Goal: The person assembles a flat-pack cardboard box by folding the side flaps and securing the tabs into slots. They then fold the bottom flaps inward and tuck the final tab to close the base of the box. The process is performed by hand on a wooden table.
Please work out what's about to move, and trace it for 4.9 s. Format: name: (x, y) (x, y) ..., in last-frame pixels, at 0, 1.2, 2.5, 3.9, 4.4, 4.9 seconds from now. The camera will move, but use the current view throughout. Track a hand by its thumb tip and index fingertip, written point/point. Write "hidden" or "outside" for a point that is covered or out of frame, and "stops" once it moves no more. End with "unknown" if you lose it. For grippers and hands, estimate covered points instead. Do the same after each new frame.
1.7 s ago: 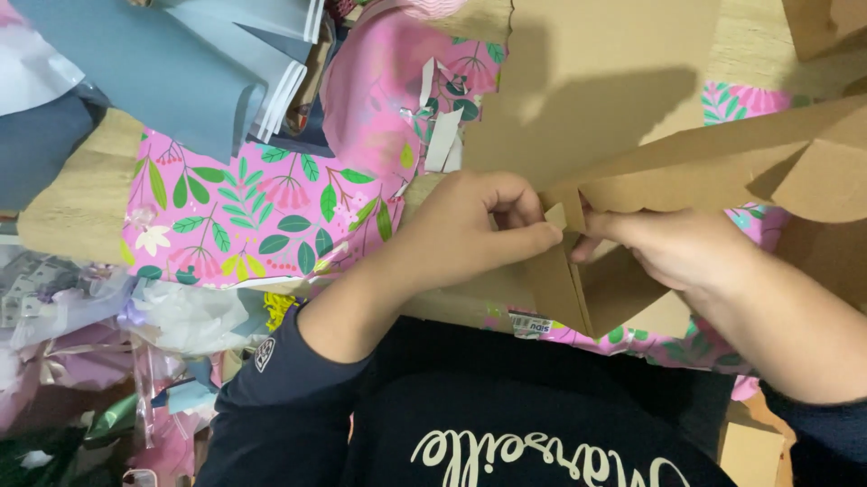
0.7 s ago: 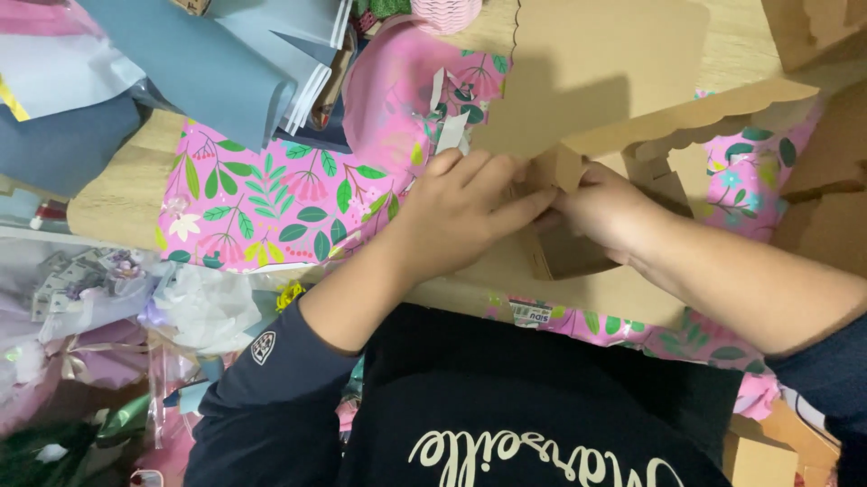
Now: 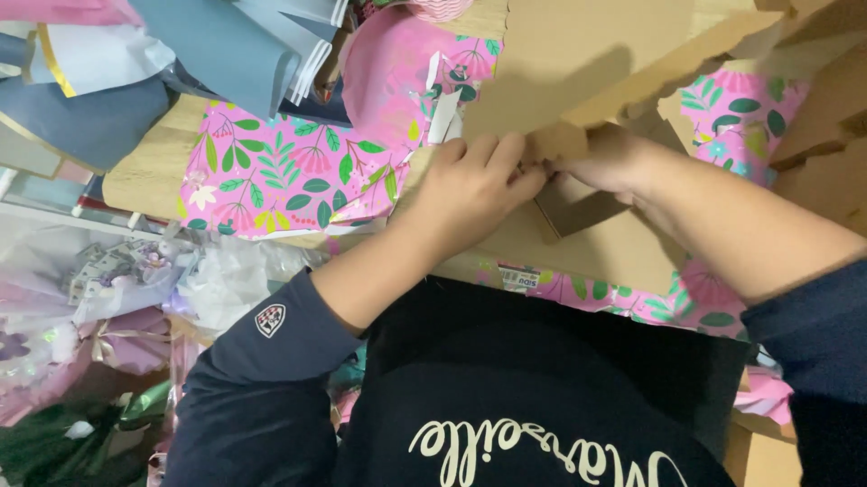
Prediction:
brown cardboard box with scalloped lid: (616, 142) (602, 124) (573, 115) (599, 170) (541, 225) (524, 240)
left hand: (511, 157)/(518, 175) (520, 158)/(519, 179) (469, 161)/(480, 153) (678, 262)/(646, 234) (571, 250)/(562, 264) (559, 280)/(554, 277)
right hand: (534, 171)/(531, 163) (522, 152)/(523, 158) (643, 155)/(654, 131) (663, 197)/(719, 123) (566, 264)/(598, 267) (595, 275)/(608, 278)

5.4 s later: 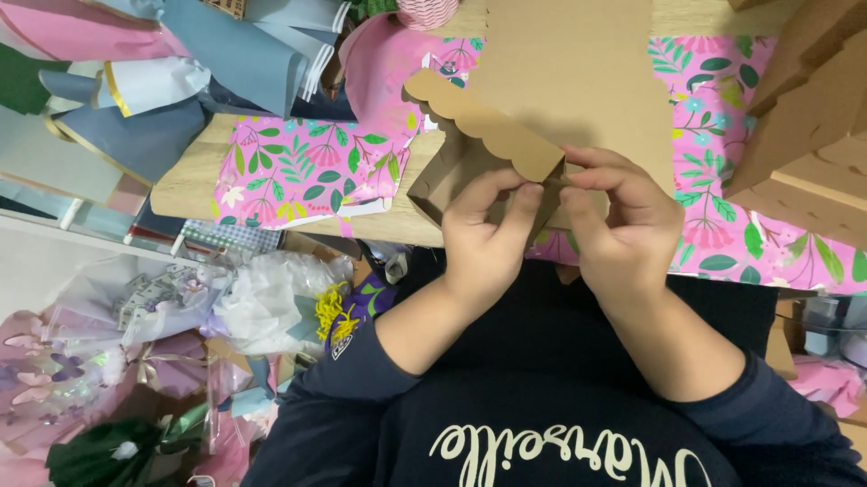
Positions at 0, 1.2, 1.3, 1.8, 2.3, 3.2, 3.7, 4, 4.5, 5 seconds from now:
brown cardboard box with scalloped lid: (490, 162) (493, 153) (495, 150) (500, 152) (500, 157) (531, 159) (522, 160) (527, 161) (547, 174) (546, 176)
left hand: (536, 183)/(539, 180) (552, 184)/(549, 185) (560, 186)/(557, 187) (565, 190)/(562, 193) (584, 186)/(570, 184) (579, 189)/(575, 182) (579, 193)/(584, 188) (590, 199)/(593, 193) (578, 202)/(589, 197) (587, 209)/(602, 201)
right hand: (567, 185)/(573, 181) (563, 196)/(574, 187) (567, 198)/(576, 188) (573, 202)/(581, 193) (589, 196)/(598, 194) (590, 197)/(611, 194) (594, 203)/(611, 200) (602, 205)/(617, 204) (604, 218)/(615, 207) (610, 220)/(646, 203)

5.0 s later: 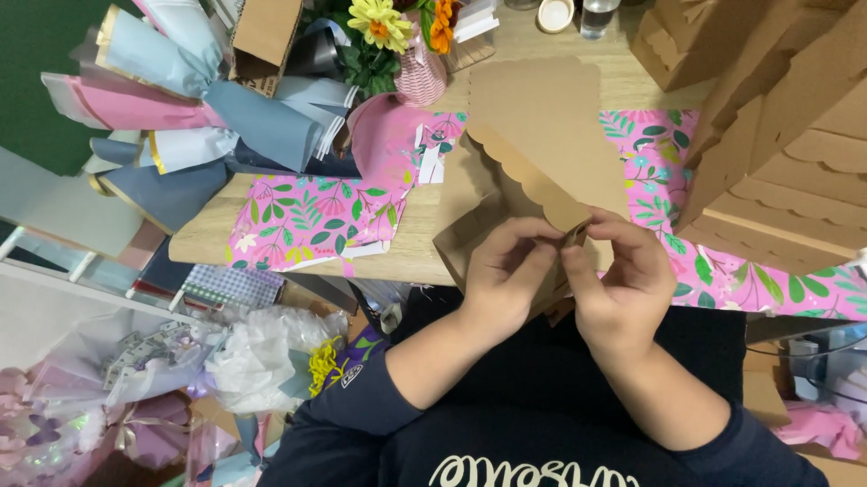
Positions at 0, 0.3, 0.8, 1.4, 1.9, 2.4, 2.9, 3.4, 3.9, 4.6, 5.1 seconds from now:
brown cardboard box with scalloped lid: (515, 214) (517, 218) (518, 218) (523, 238) (527, 246) (506, 263) (572, 246) (571, 231) (581, 248) (582, 258) (586, 257)
left hand: (550, 239)/(560, 231) (544, 241)/(560, 231) (535, 239)/(553, 231) (534, 255)/(561, 245) (542, 271)/(563, 240) (554, 280)/(560, 230) (491, 255)/(494, 242) (490, 210)/(482, 203) (532, 223)/(513, 224) (532, 206)/(525, 201) (520, 181)/(510, 191)
right hand: (569, 247)/(595, 232) (566, 247)/(600, 222) (562, 250)/(591, 220) (566, 250)/(596, 219) (565, 250)/(594, 217) (571, 242)/(582, 211) (666, 200)/(686, 174) (629, 193)/(647, 144) (558, 255)/(577, 257) (549, 208)/(548, 211) (543, 201)/(539, 193)

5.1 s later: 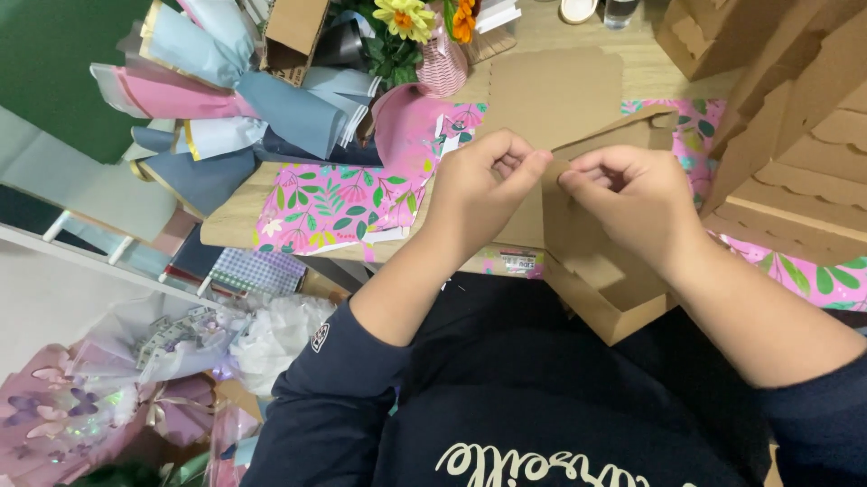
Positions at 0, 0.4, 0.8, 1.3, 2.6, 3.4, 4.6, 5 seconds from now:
brown cardboard box with scalloped lid: (610, 237) (608, 240) (594, 234) (592, 237) (612, 208) (616, 203) (566, 272) (555, 265)
left hand: (545, 160)/(535, 171) (545, 184)/(553, 151) (562, 188)/(543, 158) (574, 205)/(555, 182) (556, 200)/(535, 181) (547, 193)/(544, 179) (556, 226)/(547, 228) (545, 219)/(536, 221)
right hand: (567, 182)/(563, 174) (572, 180)/(570, 171) (561, 194)/(562, 191) (560, 214)/(551, 231) (565, 194)/(566, 190) (574, 190)/(574, 187) (595, 221)/(590, 222) (577, 221)/(573, 221)

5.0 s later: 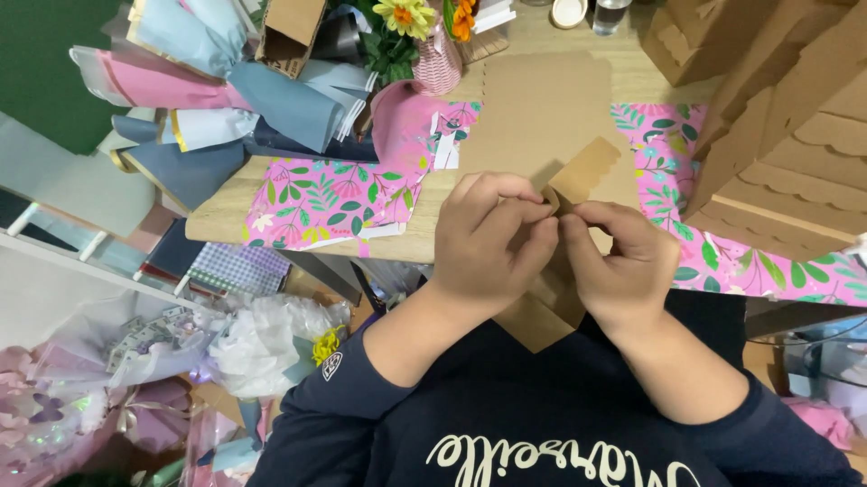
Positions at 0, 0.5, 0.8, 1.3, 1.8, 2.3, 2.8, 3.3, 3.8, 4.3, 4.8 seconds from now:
brown cardboard box with scalloped lid: (558, 257) (565, 260) (568, 267) (575, 275) (578, 293) (586, 307) (590, 309) (589, 303) (569, 311) (571, 301) (547, 210)
left hand: (552, 211)/(543, 213) (565, 213)/(554, 221) (571, 225)/(570, 236) (556, 251)/(561, 267) (579, 285)/(577, 291) (576, 277)/(568, 268) (572, 277)/(559, 270) (558, 280)/(564, 281) (524, 289)/(545, 307) (516, 294)/(523, 288) (471, 250)/(474, 244)
right hand: (577, 216)/(574, 216) (579, 225)/(573, 220) (574, 232)/(579, 230) (568, 258)/(574, 255) (573, 277)/(580, 273) (581, 262)/(588, 248) (583, 262)/(580, 253) (563, 256)/(550, 253) (518, 283)/(504, 263) (505, 304)/(523, 299) (548, 248)/(561, 219)

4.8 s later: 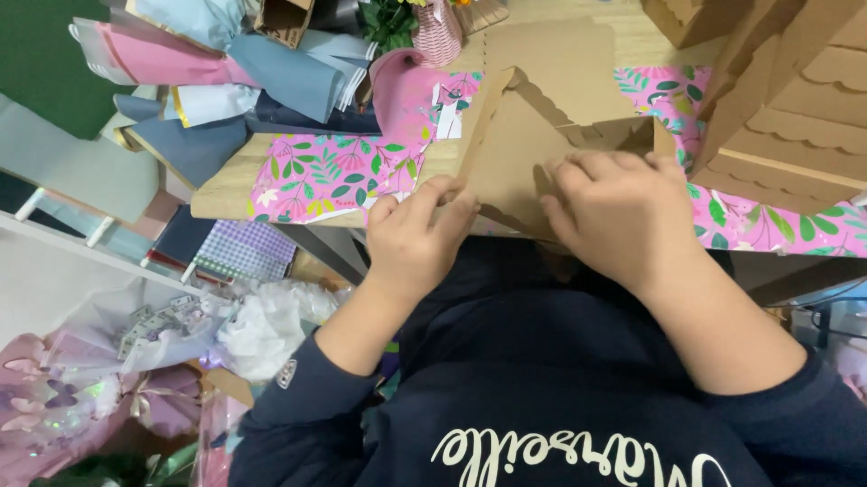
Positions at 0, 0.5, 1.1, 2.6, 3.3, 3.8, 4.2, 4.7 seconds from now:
brown cardboard box with scalloped lid: (549, 156) (582, 174) (592, 175) (592, 176) (589, 241) (580, 252) (570, 263) (568, 265)
left hand: (474, 198)/(477, 192) (496, 237)/(492, 228) (490, 229)/(487, 228) (495, 244)/(490, 201) (523, 273)/(513, 239) (532, 262)/(509, 243) (528, 253)/(502, 247) (527, 257)/(516, 225)
right hand: (550, 198)/(563, 168) (515, 229)/(520, 226) (512, 236)/(521, 228) (503, 247)/(512, 235) (629, 281)/(661, 248) (625, 234)/(641, 237) (614, 237)/(620, 240) (604, 237)/(618, 240)

